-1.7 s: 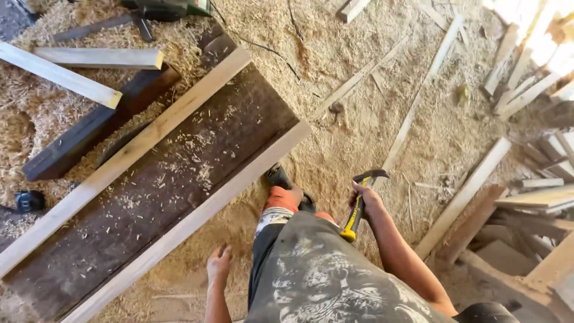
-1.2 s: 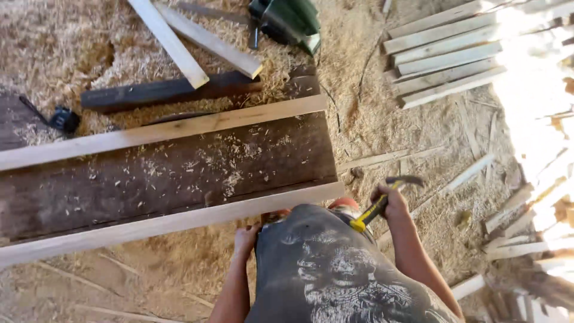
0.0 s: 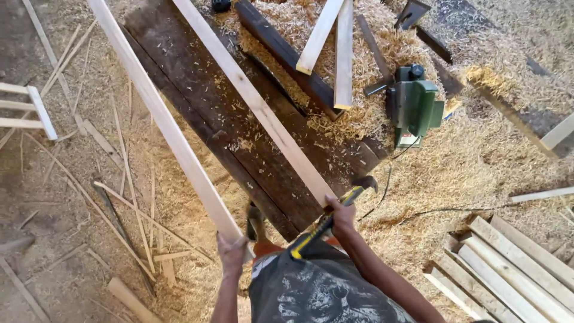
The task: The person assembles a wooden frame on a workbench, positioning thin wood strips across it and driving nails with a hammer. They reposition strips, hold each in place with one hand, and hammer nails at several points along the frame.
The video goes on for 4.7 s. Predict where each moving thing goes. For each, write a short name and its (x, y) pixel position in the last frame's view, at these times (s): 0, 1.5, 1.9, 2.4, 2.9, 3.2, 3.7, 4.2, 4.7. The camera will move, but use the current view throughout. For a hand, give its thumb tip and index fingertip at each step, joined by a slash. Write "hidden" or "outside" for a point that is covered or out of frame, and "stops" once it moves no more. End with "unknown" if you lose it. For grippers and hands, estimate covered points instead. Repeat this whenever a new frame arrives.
claw hammer with yellow and black handle: (330, 218) (395, 103) (380, 102) stops
long pale pinkish wood strip: (169, 126) (206, 142) (206, 131) (194, 124) (195, 104) (186, 108) (190, 104) (198, 102) (194, 106)
long tan wood strip with dark knots: (253, 99) (281, 72) stops
short wood strip: (344, 54) (344, 54) (344, 54) (344, 54) (344, 54) (344, 54) (344, 54) (350, 52) (355, 112)
left hand: (246, 236)/(224, 229) (266, 226)/(243, 220) (271, 227)/(242, 221) (265, 222)/(239, 216) (268, 220)/(242, 213) (271, 219)/(247, 213) (276, 213)/(250, 210) (274, 208)/(251, 207) (279, 205)/(270, 190)
right hand: (329, 193)/(336, 198) (392, 95)/(394, 92) (316, 124)/(313, 118) (355, 126)/(352, 119) (337, 137)/(333, 123) (350, 142)/(343, 131) (344, 134)/(347, 133) (346, 109)/(354, 107) (324, 197)/(329, 178)

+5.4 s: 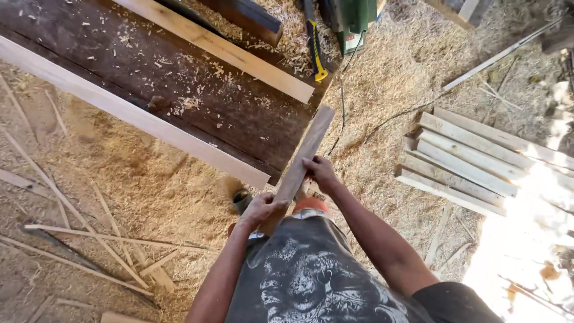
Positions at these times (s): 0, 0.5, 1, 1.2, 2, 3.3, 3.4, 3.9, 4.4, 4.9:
long pale pinkish wood strip: (126, 112) (126, 112) (126, 112) (126, 112) (126, 112) (236, 158) (229, 157) (217, 153) (209, 152) (203, 145)
long tan wood strip with dark knots: (206, 41) (206, 41) (206, 41) (206, 41) (206, 41) (206, 41) (272, 75) (265, 71) (262, 67) (251, 66)
short wood strip: (300, 166) (317, 139) (329, 136) (327, 127) (338, 131) (334, 131) (331, 134) (324, 132) (320, 126) (318, 124)
green electric planer: (353, 18) (353, 18) (353, 18) outside outside stops
left hand: (284, 203)/(283, 202) (283, 192)/(281, 189) (294, 188)/(292, 185) (298, 186)/(292, 184) (320, 189)/(309, 188) (306, 184)/(295, 185) (304, 184)/(294, 183) (301, 184)/(291, 183) (299, 184)/(292, 183) (297, 182)/(291, 181)
right hand: (304, 158)/(302, 159) (322, 128)/(319, 134) (339, 67)/(343, 61) (322, 56)/(330, 37) (342, 62)/(348, 57) (339, 102)/(345, 97) (333, 98)/(337, 81) (326, 103)/(331, 84) (331, 86)/(331, 96) (316, 52)/(309, 53)

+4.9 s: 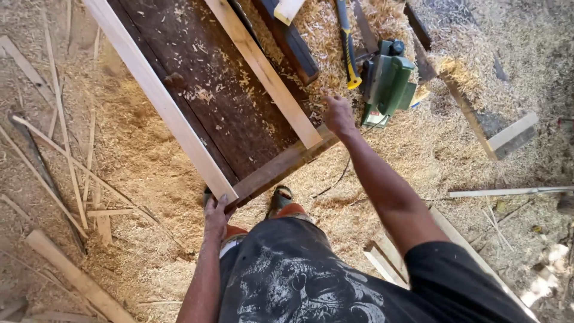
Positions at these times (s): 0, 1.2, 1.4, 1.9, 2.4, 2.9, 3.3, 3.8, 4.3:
claw hammer with yellow and black handle: (346, 40) (346, 40) (346, 40) (346, 40) (319, 43) (394, 243) (343, 249) (351, 219) (352, 216)
long pale pinkish wood strip: (157, 94) (148, 100) (44, 89) (44, 89) (44, 89) (44, 89) (304, 120) (309, 123) (313, 113)
short wood strip: (285, 163) (280, 170) (361, 186) stops
left hand: (224, 195)/(222, 190) (225, 198)/(201, 191) (244, 204)/(238, 188) (176, 242)/(180, 237) (154, 261)/(154, 258) (244, 215)/(238, 212) (299, 202)/(301, 197) (304, 195)/(309, 191) (311, 194)/(314, 191)
right hand: (327, 107)/(322, 103) (305, 118)/(311, 131) (251, 189)/(256, 190) (316, 70)/(332, 55) (318, 62)/(326, 64) (362, 237)/(363, 238) (323, 236)/(324, 238) (324, 213)/(328, 216) (324, 209)/(327, 214)

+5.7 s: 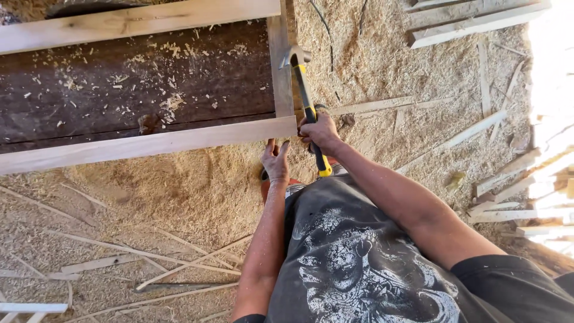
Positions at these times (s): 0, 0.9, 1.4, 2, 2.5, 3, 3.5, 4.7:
claw hammer with yellow and black handle: (309, 109) (313, 114) (315, 117) (307, 113) (308, 114) (315, 115) (320, 121) (339, 50)
long pale pinkish wood strip: (135, 148) (144, 140) (151, 145) (146, 141) (145, 139) (143, 141) (139, 152) (145, 113)
left hand: (287, 144)/(277, 133) (286, 138)/(281, 136) (282, 139)/(278, 134) (287, 138)/(280, 135) (287, 137)/(279, 135) (265, 154)/(262, 150) (265, 163)/(265, 162) (306, 120)/(305, 114)
right hand: (300, 133)/(301, 130) (304, 132)/(304, 131) (300, 134)/(304, 132) (292, 132)/(304, 129) (293, 131)/(303, 129) (295, 130)/(306, 129) (302, 135)/(312, 136) (335, 44)/(333, 53)

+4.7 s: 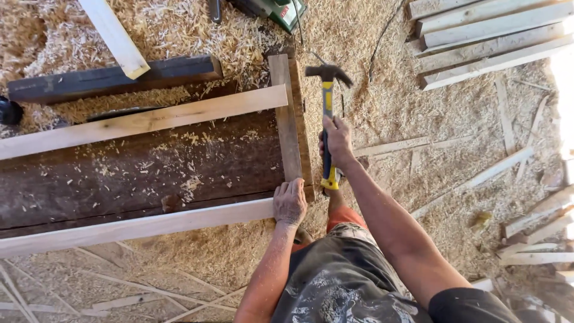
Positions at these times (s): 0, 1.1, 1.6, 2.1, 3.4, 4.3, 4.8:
claw hammer with yellow and black handle: (328, 126) (328, 173) (274, 177) (314, 187) (349, 201) (349, 243) (262, 200)
long pale pinkish wood strip: (143, 227) (148, 225) (133, 236) (146, 238) (166, 232) (179, 237) (152, 246)
left hand: (303, 187)/(301, 183) (301, 167)/(300, 162) (285, 185)/(292, 173) (310, 192)/(306, 181) (299, 178)/(296, 172) (292, 172)/(290, 169) (285, 191)/(283, 191)
right hand: (325, 118)/(324, 124) (318, 185)/(327, 168) (265, 186)/(258, 166) (312, 193)/(309, 167) (345, 186)/(341, 188) (344, 233)/(341, 234) (260, 214)/(257, 178)

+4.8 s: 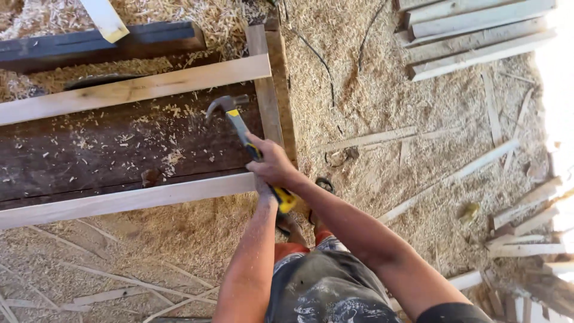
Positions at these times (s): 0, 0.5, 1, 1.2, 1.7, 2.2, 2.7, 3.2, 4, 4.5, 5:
claw hammer with yellow and black handle: (256, 153) (260, 144) (291, 163) (289, 156) (290, 144) (290, 146) (274, 151) (275, 148) (278, 158) (275, 155) (285, 148)
long pale pinkish wood strip: (135, 200) (136, 175) (129, 182) (129, 188) (134, 177) (139, 167) (135, 172) (132, 175) (132, 171) (138, 174) (132, 181)
left hand: (275, 158)/(273, 158) (277, 154)/(277, 149) (259, 131)/(258, 127) (250, 126)/(253, 120) (260, 161)/(253, 136) (257, 156)/(250, 135) (256, 156)/(248, 135) (256, 156)/(246, 137) (252, 157)/(246, 140) (252, 158)/(244, 141) (256, 168)/(253, 148)
right hand: (253, 166)/(251, 131) (259, 157)/(263, 122) (277, 160)/(284, 161) (271, 157)/(279, 156) (275, 150)/(285, 147) (278, 154)/(282, 145) (268, 160)/(270, 147) (267, 157)/(271, 147) (270, 167)/(271, 155) (262, 161)/(270, 153) (273, 150)/(280, 143)

